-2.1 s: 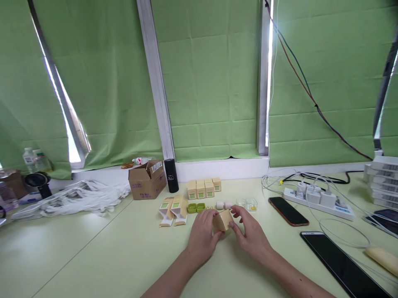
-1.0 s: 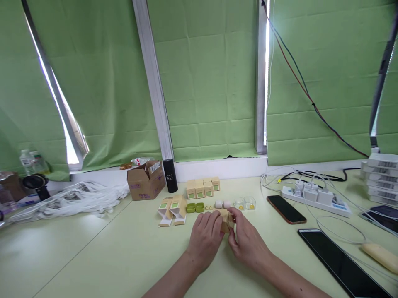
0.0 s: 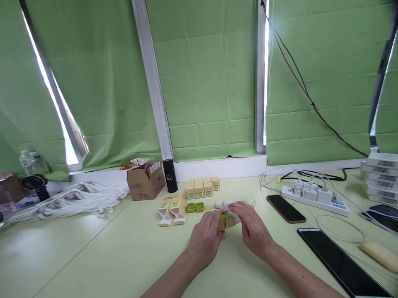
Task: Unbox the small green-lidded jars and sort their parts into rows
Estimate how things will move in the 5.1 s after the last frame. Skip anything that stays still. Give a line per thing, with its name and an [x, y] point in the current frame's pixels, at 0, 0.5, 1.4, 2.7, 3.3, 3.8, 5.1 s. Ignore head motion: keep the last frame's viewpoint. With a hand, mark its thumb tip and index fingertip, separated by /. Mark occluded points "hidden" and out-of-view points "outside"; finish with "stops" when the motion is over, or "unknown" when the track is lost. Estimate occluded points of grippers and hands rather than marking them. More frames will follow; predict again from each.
tan carton with green label: [227, 220] [224, 219] [226, 221] [203, 205] [205, 207] [212, 209] [217, 203]
green jar lid with gold ring: [224, 219] [222, 218] hidden [237, 216] [231, 224] stops
small clear jar: hidden hidden hidden [235, 223] [232, 232] stops
left hand: [219, 230]/[224, 211] [218, 229]/[219, 208] [220, 227]/[227, 213] [202, 207]/[197, 197] [203, 210]/[205, 204] [206, 207]/[209, 202] [215, 216]/[211, 199]
right hand: [244, 218]/[229, 210] [240, 219]/[231, 211] [231, 216]/[233, 225] [237, 207]/[240, 214] [233, 218]/[231, 216] [216, 211]/[216, 211] [221, 204]/[219, 206]

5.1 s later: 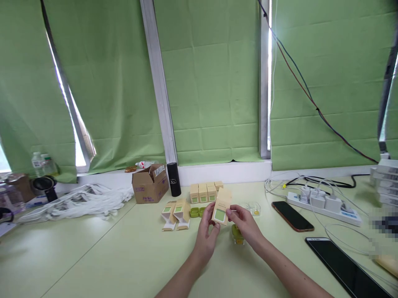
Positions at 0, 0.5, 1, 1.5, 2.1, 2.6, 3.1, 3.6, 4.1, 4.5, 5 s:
tan carton with green label: [221, 208] [220, 208] [220, 210] [220, 210] [222, 210] [223, 211] [225, 212] [226, 215] [224, 216] [226, 218] [183, 223]
left hand: [220, 221]/[215, 204] [218, 220]/[215, 204] [219, 220]/[215, 204] [221, 230]/[216, 205] [217, 219]/[215, 202] [225, 223]/[212, 202] [213, 213]/[212, 202] [218, 213]/[217, 215] [212, 218]/[215, 216] [211, 220]/[218, 217] [178, 225]/[174, 225]
right hand: [226, 209]/[224, 211] [225, 211]/[223, 211] [225, 213]/[223, 211] [226, 209]/[225, 212] [229, 206]/[227, 211] [227, 207]/[224, 211] [228, 207]/[224, 212] [226, 209]/[224, 214] [242, 199]/[238, 205] [246, 204]/[243, 210] [247, 206]/[242, 211]

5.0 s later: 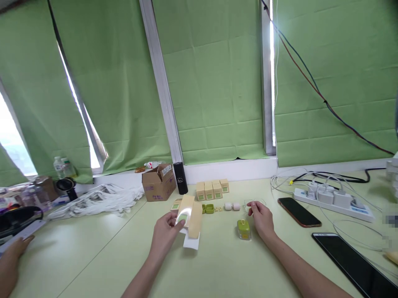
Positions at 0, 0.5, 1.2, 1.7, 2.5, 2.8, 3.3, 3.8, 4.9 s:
tan carton with green label: [190, 219] [187, 236] [188, 235] [185, 233] stops
green jar lid with gold ring: [243, 225] [243, 225] [243, 225] [244, 224] [241, 214] [243, 213] [234, 214] [232, 218] [229, 219]
small clear jar: [244, 234] [244, 234] [244, 234] [245, 233] [241, 222] [242, 220] [241, 218] stops
left hand: [186, 220]/[182, 220] [179, 236]/[174, 239] [185, 222]/[185, 218] [227, 227]/[230, 219] [218, 218]/[222, 225] [222, 215]/[223, 226] [227, 216]/[227, 215] [224, 217]/[225, 221] [220, 219]/[225, 221]
right hand: [252, 202]/[248, 207] [251, 203]/[247, 208] [251, 203]/[247, 210] [244, 210]/[243, 215] [248, 224]/[239, 212] [247, 220]/[241, 208] [236, 221]/[238, 208] [234, 229]/[235, 214] [238, 226]/[233, 213]

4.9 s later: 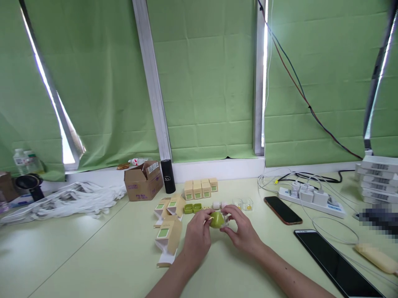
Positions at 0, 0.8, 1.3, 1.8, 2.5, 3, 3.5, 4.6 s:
green jar lid with gold ring: [216, 219] [202, 212] [203, 213] [204, 214] [205, 214] [205, 214] [206, 215] [219, 213]
small clear jar: [226, 219] [244, 197] [252, 211] [250, 207] [248, 205] hidden hidden [250, 209]
white inner cap: hidden [209, 212] [210, 213] [210, 213] [210, 213] [211, 213] [212, 215] [225, 214]
left hand: [208, 220]/[212, 222] [202, 207]/[198, 214] [203, 207]/[198, 213] [203, 208]/[199, 214] [204, 208]/[199, 214] [205, 208]/[200, 215] [206, 209]/[201, 216] [206, 209]/[206, 219]
right hand: [225, 227]/[221, 213] [245, 201]/[246, 192] [259, 214]/[252, 205] [258, 211]/[252, 204] [248, 213]/[239, 209] [247, 212]/[238, 207] [244, 213]/[235, 205] [223, 215]/[221, 210]

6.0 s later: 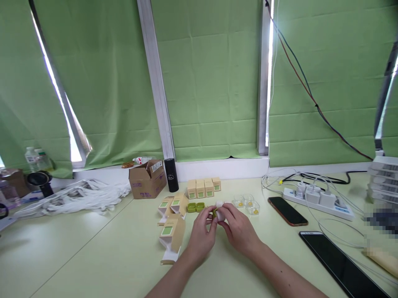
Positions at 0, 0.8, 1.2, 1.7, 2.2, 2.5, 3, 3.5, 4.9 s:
white inner cap: [220, 215] [220, 217] [221, 216] [222, 211] [229, 203] [231, 205] [232, 208] [229, 210] [228, 209]
left hand: [218, 217]/[218, 209] [217, 219]/[220, 211] [217, 218]/[218, 210] [219, 221]/[218, 210] [212, 214]/[209, 204] stops
right hand: [224, 219]/[217, 211] [225, 220]/[216, 212] [223, 219]/[218, 211] [223, 211]/[220, 209] [233, 203]/[229, 201] [229, 207]/[229, 198] [239, 214]/[229, 209] [238, 214]/[227, 211] [238, 216]/[229, 214]

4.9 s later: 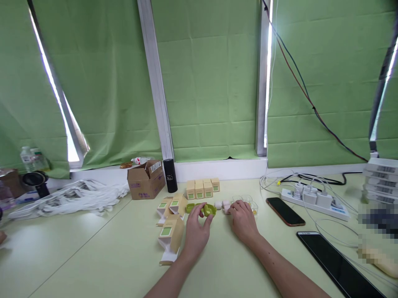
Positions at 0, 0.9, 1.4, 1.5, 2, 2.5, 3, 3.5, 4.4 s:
green jar lid with gold ring: [209, 210] [212, 208] [218, 213] [219, 213] [221, 215] [219, 218] [219, 219] [219, 216] [216, 214]
left hand: [209, 214]/[207, 205] [214, 214]/[210, 205] [216, 213]/[216, 211] [214, 213]/[211, 206] [214, 217]/[217, 211] [212, 216]/[215, 219] [214, 219]/[216, 221] [216, 219]/[215, 211] [214, 222]/[215, 207]
right hand: [237, 217]/[228, 215] [219, 223]/[218, 206] [220, 221]/[220, 208] [219, 221]/[220, 209] [220, 222]/[218, 209] [220, 225]/[216, 211] [220, 228]/[214, 213] [220, 224]/[213, 210] [222, 223]/[215, 208]

